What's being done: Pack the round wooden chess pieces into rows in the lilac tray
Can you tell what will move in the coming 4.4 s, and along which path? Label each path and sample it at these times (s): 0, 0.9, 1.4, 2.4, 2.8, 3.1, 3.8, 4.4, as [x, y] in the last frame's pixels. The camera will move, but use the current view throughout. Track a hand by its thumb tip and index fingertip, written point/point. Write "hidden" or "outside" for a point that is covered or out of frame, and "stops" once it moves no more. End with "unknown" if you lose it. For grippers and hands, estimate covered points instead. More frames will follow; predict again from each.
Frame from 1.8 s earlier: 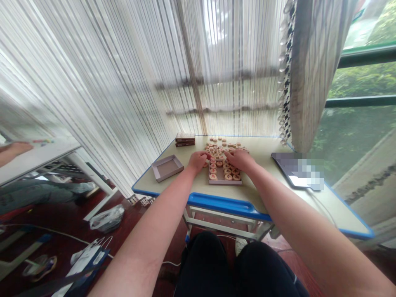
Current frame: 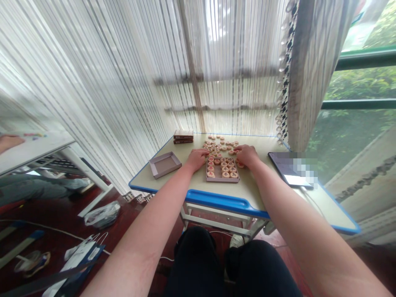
round wooden chess piece: hidden [234, 149] [213, 147] [235, 150] [243, 148] [238, 149] [229, 148] [217, 158]
left hand: [203, 156]/[211, 154] [207, 153]/[205, 151] [213, 149]/[212, 146] [203, 150]/[205, 151] [204, 152]/[205, 152] stops
right hand: [238, 154]/[234, 151] [234, 151]/[231, 151] [216, 153]/[212, 145] [237, 152]/[235, 151] [245, 152]/[242, 147] [238, 150]/[236, 151] [229, 151]/[228, 148] [217, 161]/[216, 157]

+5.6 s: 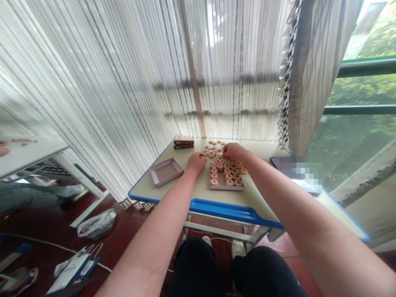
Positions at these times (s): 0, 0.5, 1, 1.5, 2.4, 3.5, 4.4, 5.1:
round wooden chess piece: [224, 153] [224, 153] [223, 154] [225, 153] [219, 171] stops
left hand: [205, 157]/[205, 157] [206, 155]/[205, 158] [206, 155]/[205, 158] [205, 155]/[204, 158] [205, 155]/[203, 156] [205, 156]/[205, 158] [211, 156]/[213, 161] [208, 154]/[210, 159]
right hand: [224, 156]/[223, 154] [223, 157]/[223, 154] [224, 157]/[223, 155] [226, 154]/[226, 153] [224, 176]/[224, 176] [222, 169]/[222, 166] [240, 160]/[237, 159] [239, 164]/[234, 162]

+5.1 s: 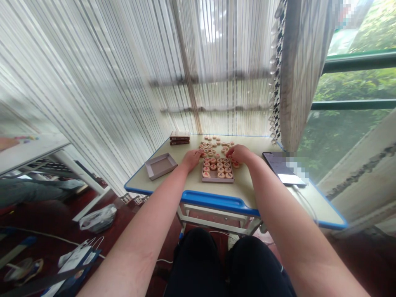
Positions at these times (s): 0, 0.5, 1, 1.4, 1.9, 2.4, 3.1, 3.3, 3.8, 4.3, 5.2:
round wooden chess piece: [227, 153] [230, 153] [232, 152] [213, 162] [212, 163] [212, 163] [213, 166] stops
round wooden chess piece: hidden hidden hidden hidden hidden hidden hidden hidden [231, 142] [215, 147] [207, 147]
right hand: [231, 159]/[227, 157] [231, 158]/[229, 154] [230, 156]/[231, 155] [213, 167]/[212, 163] [212, 167]/[213, 164] [214, 168]/[210, 159] [213, 162]/[212, 156] [218, 152]/[218, 148] [232, 143]/[230, 141] [218, 151]/[214, 149] [210, 150]/[207, 147]

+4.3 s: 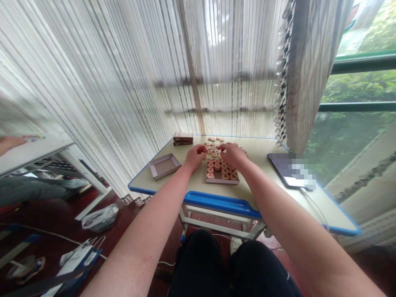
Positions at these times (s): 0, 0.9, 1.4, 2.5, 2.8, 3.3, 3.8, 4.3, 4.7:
round wooden chess piece: [219, 148] [212, 148] [212, 150] [217, 172] stops
left hand: [207, 154]/[207, 148] [210, 150]/[210, 147] [208, 149]/[209, 147] [203, 149]/[202, 153] [204, 149]/[202, 153] stops
right hand: [223, 151]/[218, 149] [215, 151]/[212, 148] [214, 152]/[213, 149] [222, 178]/[220, 178] [221, 177]/[221, 178] [220, 177]/[221, 175] [220, 177]/[218, 177] stops

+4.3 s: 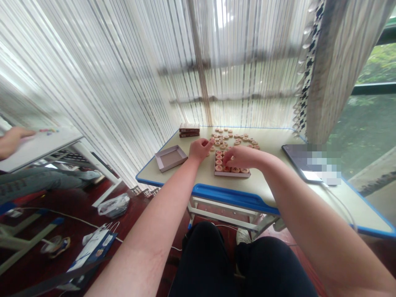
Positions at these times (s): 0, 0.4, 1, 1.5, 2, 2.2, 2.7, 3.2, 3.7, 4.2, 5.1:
round wooden chess piece: hidden hidden hidden hidden [251, 148] [249, 150] [247, 150] [239, 150] [238, 149] [224, 144] [224, 145]
left hand: [214, 140]/[210, 148] [214, 140]/[210, 148] [214, 141]/[210, 148] [213, 142]/[211, 147] [212, 150]/[215, 149] [214, 150]/[215, 149] [214, 150]/[214, 149] [213, 150]/[214, 149] [213, 150]/[214, 149] [221, 148]/[220, 142] [224, 150]/[222, 145]
right hand: [229, 164]/[225, 167] [229, 167]/[226, 169] [228, 167]/[227, 168] [243, 146]/[238, 144] [251, 152]/[251, 152] [251, 156]/[249, 156] [250, 156]/[245, 154] [242, 153]/[238, 151] [239, 154]/[236, 151] [228, 143]/[225, 143] [229, 146]/[226, 143]

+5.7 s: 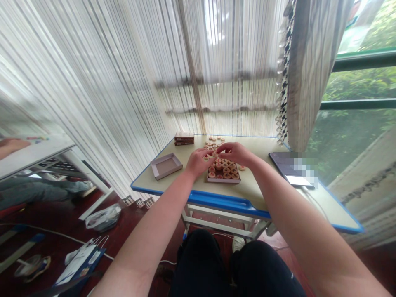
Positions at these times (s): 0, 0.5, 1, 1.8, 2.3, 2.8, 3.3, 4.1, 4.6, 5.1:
round wooden chess piece: [216, 153] [219, 167] [219, 169] [219, 172] [219, 172] hidden hidden hidden hidden hidden
round wooden chess piece: [241, 167] [241, 167] [241, 167] [241, 167] [241, 165] [219, 168] [218, 171] [218, 170] [219, 170] [220, 173]
left hand: [215, 157]/[215, 151] [202, 152]/[204, 147] [203, 153]/[205, 149] [202, 153]/[205, 150] [202, 156]/[204, 152] [204, 156]/[207, 153] stops
right hand: [219, 155]/[217, 151] [222, 173]/[218, 170] [222, 174]/[218, 172] [237, 154]/[236, 153] [241, 168]/[239, 165] [221, 169]/[221, 166] [218, 172]/[219, 172] [218, 170]/[217, 169] [220, 170]/[218, 170] [249, 157]/[247, 149]

